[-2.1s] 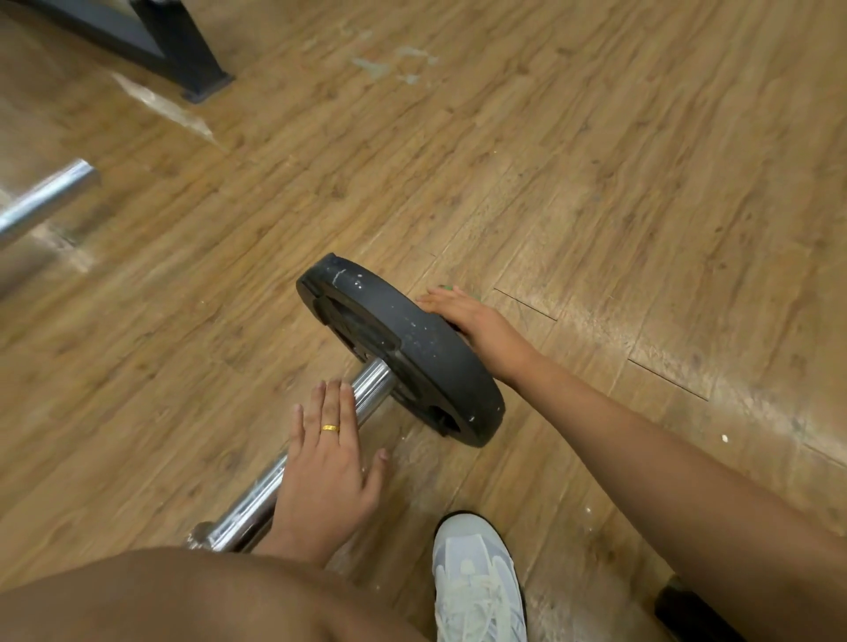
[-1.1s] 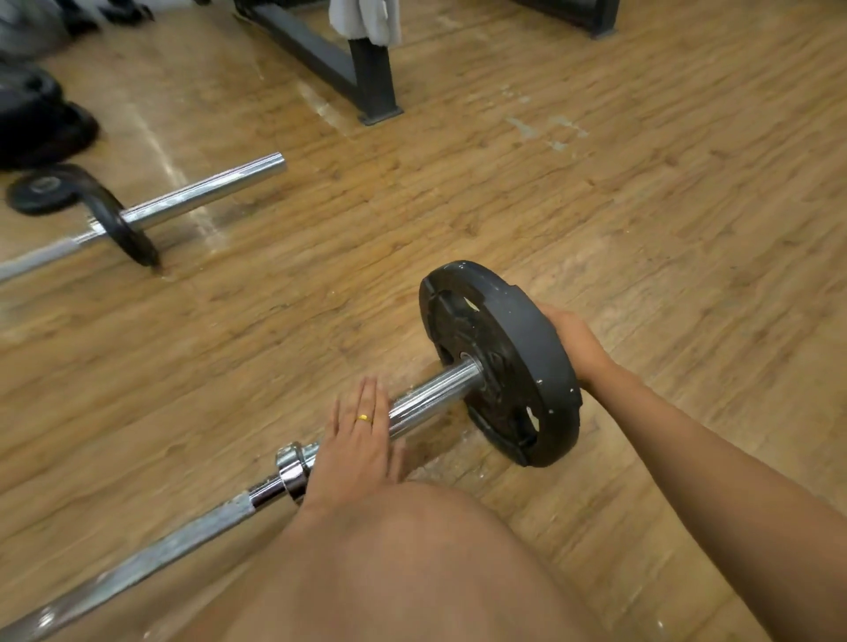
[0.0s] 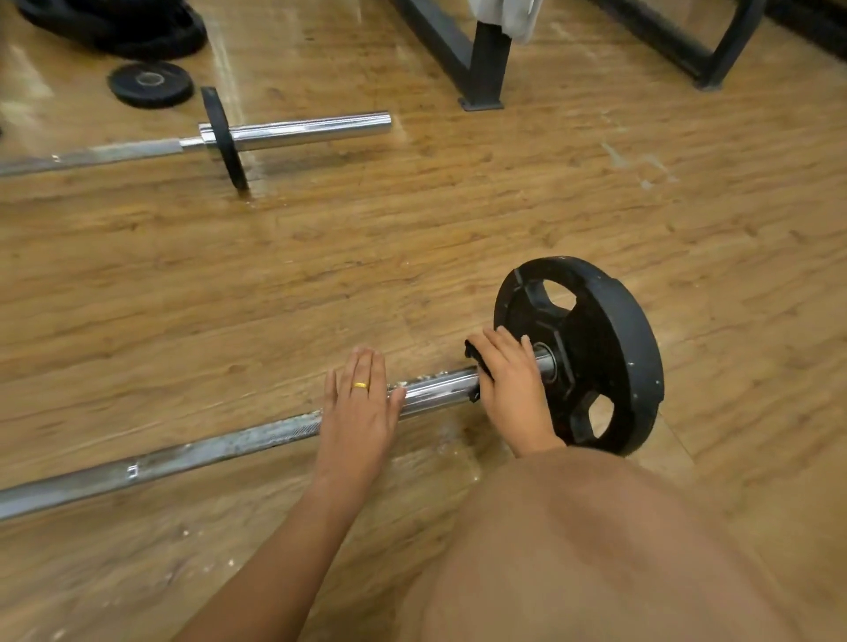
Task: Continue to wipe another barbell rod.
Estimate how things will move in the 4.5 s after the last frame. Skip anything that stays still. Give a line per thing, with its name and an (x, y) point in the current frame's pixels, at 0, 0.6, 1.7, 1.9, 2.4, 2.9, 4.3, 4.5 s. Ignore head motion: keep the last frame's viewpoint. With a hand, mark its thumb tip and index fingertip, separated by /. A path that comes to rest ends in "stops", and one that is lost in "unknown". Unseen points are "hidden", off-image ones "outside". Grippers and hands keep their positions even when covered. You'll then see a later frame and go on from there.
steel barbell with large black plate: (426, 394) (417, 400) (421, 408) (421, 413) (430, 427) (436, 438) (442, 462) (447, 474)
small black and green cloth: (476, 360) (498, 371) (497, 380) (482, 393) (503, 392) (497, 410) (515, 438) (534, 437)
left hand: (396, 387)/(375, 361) (383, 414)/(347, 377) (384, 424)/(353, 384) (386, 431)/(355, 390) (391, 452)/(362, 411) (407, 452)/(379, 418) unknown
right hand: (485, 369)/(472, 340) (505, 375)/(497, 346) (511, 382)/(501, 351) (494, 401)/(480, 363) (513, 396)/(500, 363) (507, 419)/(493, 387) (527, 443)/(517, 405) (548, 445)/(537, 409)

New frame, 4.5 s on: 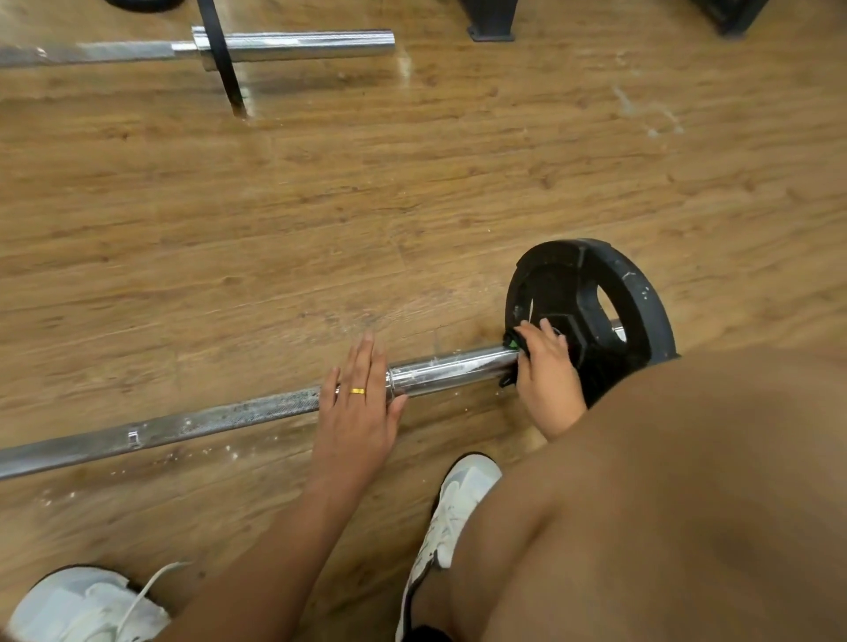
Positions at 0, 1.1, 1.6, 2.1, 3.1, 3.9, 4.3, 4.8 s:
steel barbell with large black plate: (430, 375) (427, 379) (417, 342) (411, 325) (406, 289) (396, 259) (393, 248) (392, 240)
small black and green cloth: (513, 348) (491, 356) (475, 323) (472, 305) (469, 268) (456, 241) (453, 229) (453, 220)
left hand: (395, 391)/(371, 355) (395, 391)/(373, 354) (384, 347)/(365, 319) (378, 335)/(362, 302) (369, 284)/(357, 265) (359, 240)/(349, 237) (364, 250)/(350, 218) (359, 241)/(348, 210)
right hand: (526, 354)/(519, 324) (490, 362)/(486, 339) (491, 316)/(479, 304) (485, 302)/(475, 288) (483, 255)/(477, 250) (469, 232)/(461, 226) (467, 220)/(459, 218) (468, 204)/(461, 217)

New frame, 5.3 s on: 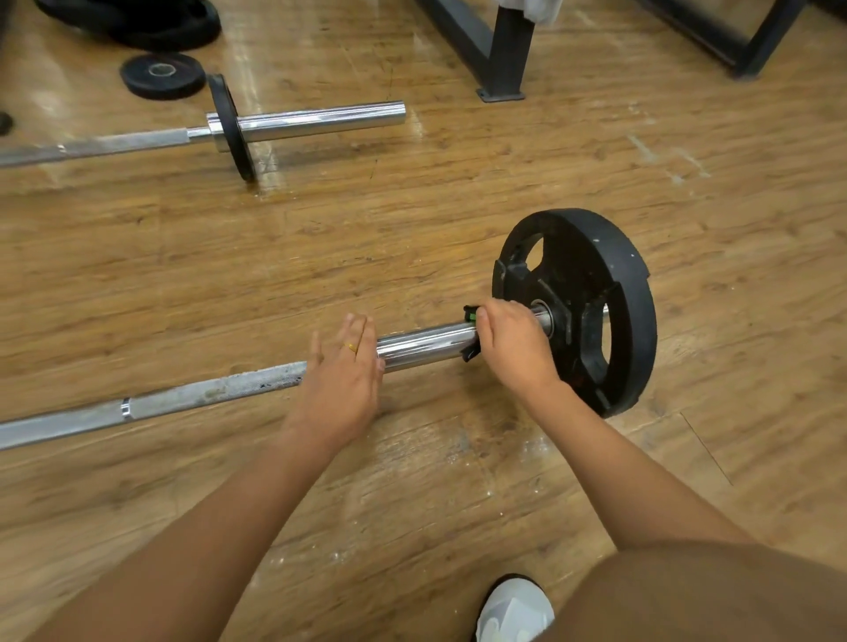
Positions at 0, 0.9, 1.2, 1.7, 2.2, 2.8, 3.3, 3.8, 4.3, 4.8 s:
steel barbell with large black plate: (413, 348) (412, 399) (414, 404) (420, 411) (412, 386) (403, 356) (399, 334) (394, 325) stops
small black and green cloth: (471, 324) (445, 380) (444, 384) (464, 390) (453, 372) (438, 343) (437, 315) (432, 312) (433, 305) (441, 306)
left hand: (376, 351)/(364, 317) (390, 415)/(361, 361) (392, 426)/(367, 371) (393, 435)/(367, 380) (384, 399)/(361, 353) (380, 371)/(358, 325) (376, 339)/(360, 305) (371, 325)/(354, 291) (368, 312)/(356, 283) (366, 319)/(357, 287)
right hand: (484, 310)/(481, 328) (461, 369)/(452, 363) (459, 377)/(448, 369) (482, 382)/(471, 365) (465, 370)/(456, 351) (451, 338)/(442, 320) (450, 303)/(448, 316) (441, 303)/(431, 289) (442, 303)/(431, 281) (453, 303)/(444, 279)

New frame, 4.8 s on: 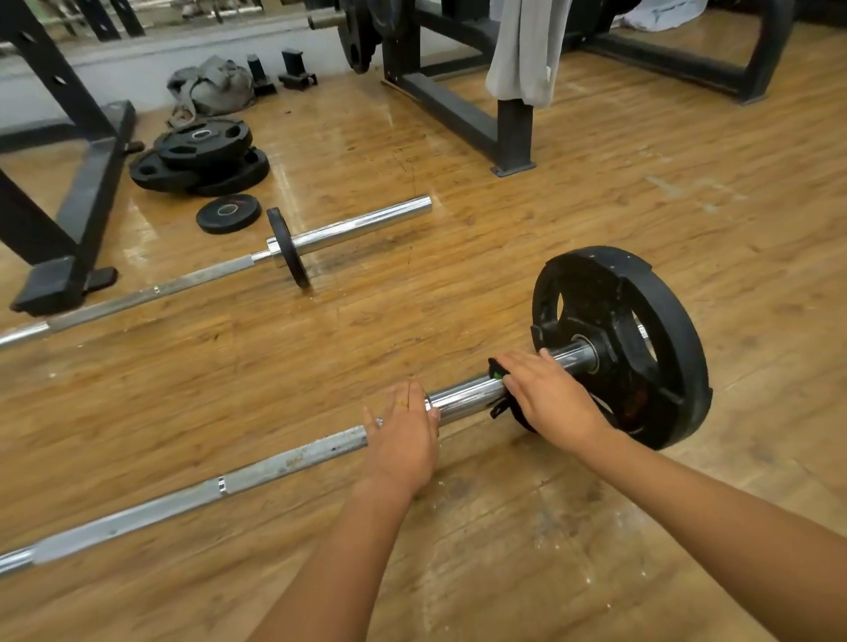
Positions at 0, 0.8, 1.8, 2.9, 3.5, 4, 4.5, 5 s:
steel barbell with large black plate: (457, 400) (468, 429) (494, 484) (509, 521) (509, 552) (516, 563) (499, 528) (486, 494)
small black and green cloth: (499, 380) (504, 405) (538, 449) (557, 484) (533, 531) (537, 543) (521, 507) (508, 473)
left hand: (429, 404)/(415, 374) (443, 445)/(425, 408) (475, 519)/(448, 466) (463, 538)/(441, 489) (469, 573)/(453, 519) (479, 588)/(459, 531) (463, 543)/(445, 499) (457, 538)/(432, 484)
right hand: (511, 376)/(497, 352) (512, 402)/(502, 382) (549, 439)/(536, 430) (573, 477)/(554, 456) (546, 527)/(527, 497) (556, 542)/(534, 512) (536, 505)/(518, 480) (522, 471)/(507, 447)

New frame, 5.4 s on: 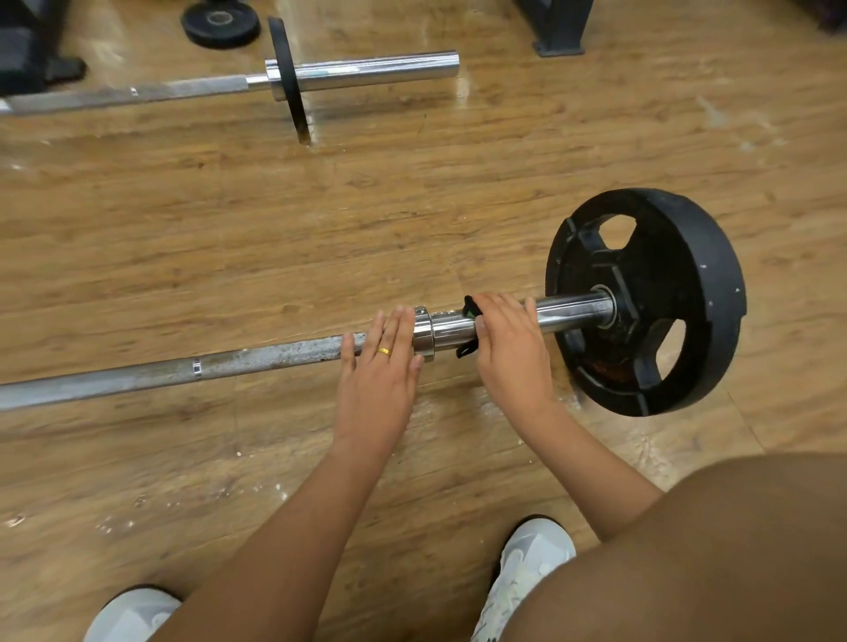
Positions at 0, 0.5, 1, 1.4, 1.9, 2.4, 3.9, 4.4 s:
steel barbell with large black plate: (447, 330) (436, 306) (438, 287) (436, 273) (429, 261) (432, 264) (444, 323) (443, 339)
small black and green cloth: (471, 319) (456, 297) (465, 277) (459, 265) (452, 257) (454, 256) (466, 314) (460, 328)
left hand: (413, 353)/(403, 308) (408, 317)/(396, 275) (404, 290)/(394, 253) (408, 279)/(399, 237) (405, 261)/(402, 225) (408, 267)/(404, 228) (417, 329)/(398, 289) (420, 349)/(402, 306)
right hand: (487, 318)/(478, 297) (467, 303)/(463, 278) (475, 283)/(473, 256) (469, 271)/(466, 246) (463, 262)/(459, 234) (463, 259)/(462, 229) (477, 312)/(469, 290) (471, 325)/(463, 309)

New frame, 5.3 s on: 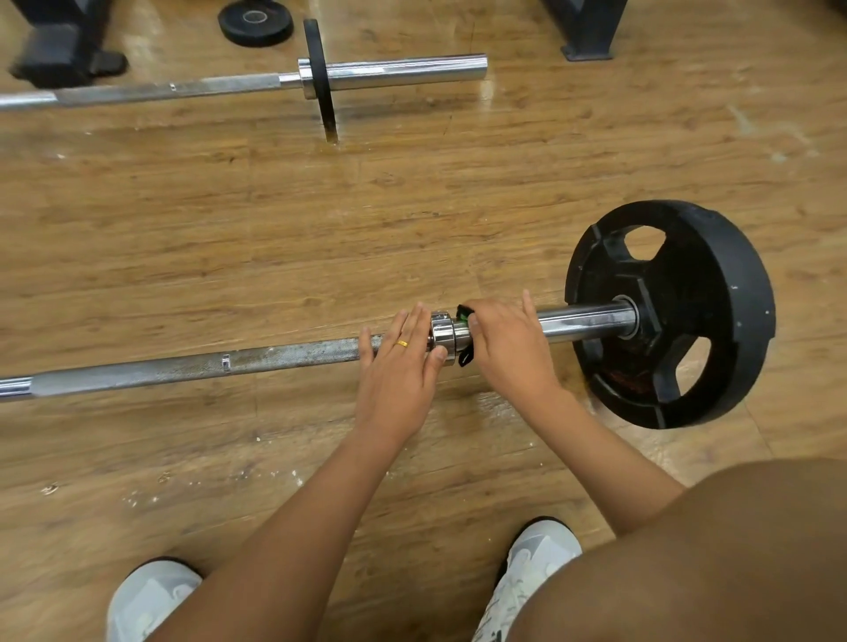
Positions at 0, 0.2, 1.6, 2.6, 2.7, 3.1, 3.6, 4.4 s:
steel barbell with large black plate: (443, 334) (437, 329) (432, 295) (438, 318) (437, 323) (440, 344) (445, 377) (455, 423)
small black and green cloth: (464, 326) (456, 329) (449, 307) (451, 324) (451, 330) (456, 346) (462, 378) (471, 419)
left hand: (439, 342)/(423, 302) (435, 336)/(421, 298) (427, 297)/(414, 270) (431, 335)/(419, 295) (432, 342)/(420, 299) (421, 353)/(411, 323) (421, 392)/(415, 352) (430, 447)/(423, 395)
right hand: (476, 317)/(465, 307) (468, 323)/(455, 303) (457, 317)/(458, 277) (466, 291)/(460, 312) (466, 308)/(459, 312) (473, 324)/(464, 325) (480, 362)/(467, 354) (484, 399)/(477, 389)

